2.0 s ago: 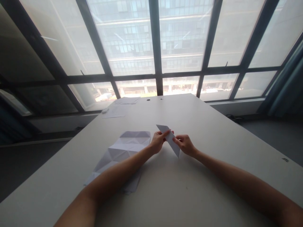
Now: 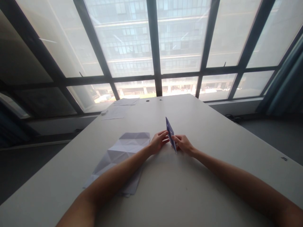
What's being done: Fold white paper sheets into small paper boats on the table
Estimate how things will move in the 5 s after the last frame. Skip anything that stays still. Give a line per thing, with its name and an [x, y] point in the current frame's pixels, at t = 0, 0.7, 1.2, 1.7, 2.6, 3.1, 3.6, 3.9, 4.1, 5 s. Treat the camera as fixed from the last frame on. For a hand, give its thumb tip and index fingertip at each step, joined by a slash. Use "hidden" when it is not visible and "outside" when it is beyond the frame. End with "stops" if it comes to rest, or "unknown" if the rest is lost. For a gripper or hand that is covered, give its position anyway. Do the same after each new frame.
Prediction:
small white paper boat: [171, 134] [171, 137] [172, 137] [172, 137] [172, 135] [172, 135] [173, 137] [170, 134] [171, 134] [176, 124]
left hand: [168, 132]/[171, 132] [170, 139]/[170, 140] [170, 138]/[171, 139] [171, 140]/[173, 138] [169, 139]/[172, 138] unknown
right hand: [172, 136]/[172, 143] [175, 138]/[176, 142] [176, 138]/[175, 137] [175, 138]/[174, 137] [176, 138]/[173, 136] [176, 136]/[173, 136] [174, 136]/[172, 135] [178, 132]/[177, 131] [176, 130]/[176, 132] [178, 123]/[179, 123]

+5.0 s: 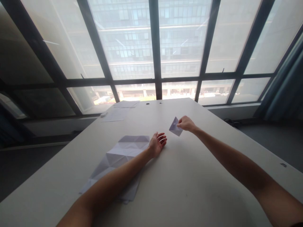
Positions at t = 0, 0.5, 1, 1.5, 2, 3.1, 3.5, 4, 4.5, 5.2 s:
small white paper boat: [176, 127] [173, 122] stops
creased white paper sheet: [120, 161] [120, 161] [120, 161] [120, 161] [120, 161] [123, 167] [125, 166] [126, 165] [176, 159] [182, 156]
left hand: [159, 132]/[164, 134] [160, 134]/[164, 134] [160, 134]/[164, 134] [166, 136]/[169, 138] [169, 140]/[170, 145] [140, 141]/[143, 142] [139, 139]/[141, 140] [138, 138]/[141, 138] [153, 151]/[157, 143] [173, 158]/[176, 141]
right hand: [178, 127]/[179, 126] [174, 121]/[175, 118] [181, 118]/[182, 117] [180, 136]/[178, 134] [173, 142]/[171, 143] [146, 138]/[147, 138] [147, 139]/[146, 138] [148, 135]/[148, 136] [183, 135]/[185, 136] [186, 133]/[183, 128]

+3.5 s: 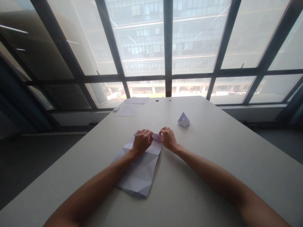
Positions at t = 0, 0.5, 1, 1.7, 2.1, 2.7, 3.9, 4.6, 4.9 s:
creased white paper sheet: [140, 161] [141, 160] [190, 159] [197, 157] [194, 158] [193, 149] [193, 140] [190, 148] [187, 146]
left hand: [152, 135]/[154, 136] [152, 134]/[154, 134] [166, 148]/[170, 140] [187, 157]/[190, 140] [187, 162]/[190, 144] [184, 152]/[187, 146] [176, 133]/[180, 133] [187, 151]/[189, 140] [186, 149]/[186, 138]
right hand: [159, 136]/[159, 135] [161, 132]/[160, 133] [197, 135]/[198, 135] [200, 132]/[197, 127] [198, 159]/[191, 142] [201, 150]/[197, 147] [203, 138]/[201, 136] [193, 148]/[189, 139] [183, 146]/[182, 136]

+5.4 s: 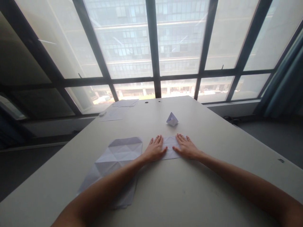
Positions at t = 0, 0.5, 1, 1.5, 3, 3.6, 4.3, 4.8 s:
creased white paper sheet: [171, 148] [170, 154] [171, 152] [171, 151] [174, 153] [172, 149] stops
left hand: [167, 148]/[163, 138] [171, 159]/[176, 146] [171, 157]/[172, 142] [168, 149]/[170, 141] [169, 159]/[175, 146] [170, 153]/[169, 139] [167, 152]/[168, 137] [166, 149]/[167, 138]
right hand: [173, 147]/[176, 136] [174, 152]/[170, 140] [176, 145]/[173, 137] [181, 141]/[178, 142] [176, 150]/[172, 139] [173, 154]/[172, 139] [175, 154]/[171, 139] [175, 150]/[171, 141]

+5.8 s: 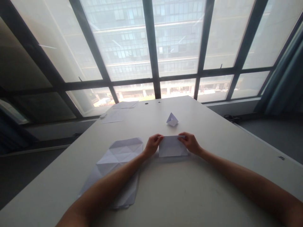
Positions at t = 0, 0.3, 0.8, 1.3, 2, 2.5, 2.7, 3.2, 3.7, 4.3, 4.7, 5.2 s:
left hand: [164, 136]/[164, 141] [164, 137]/[165, 137] [171, 151]/[174, 140] [173, 155]/[176, 142] [174, 154]/[175, 140] unknown
right hand: [178, 138]/[178, 138] [178, 137]/[177, 136] [177, 141]/[176, 139] [174, 147]/[171, 139] [170, 153]/[171, 140] [172, 150]/[173, 140] [173, 150]/[174, 139] [175, 148]/[177, 138] [175, 149]/[173, 138] [173, 151]/[171, 140] stops

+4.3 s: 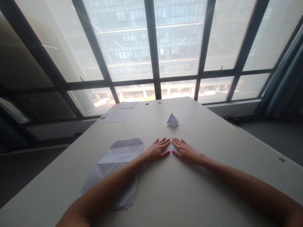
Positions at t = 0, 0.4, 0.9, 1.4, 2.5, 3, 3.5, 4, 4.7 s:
left hand: [170, 153]/[172, 141] [171, 154]/[173, 141] [171, 153]/[171, 140] [171, 154]/[172, 141] [171, 154]/[170, 139] [171, 154]/[170, 140] [171, 154]/[172, 142] [170, 148]/[171, 142] [165, 142]/[164, 132]
right hand: [173, 152]/[171, 140] [173, 151]/[171, 140] [172, 151]/[172, 140] [172, 152]/[171, 140] [172, 150]/[176, 139] [173, 149]/[177, 139] [172, 151]/[170, 141] [174, 150]/[170, 143] [179, 139]/[178, 141]

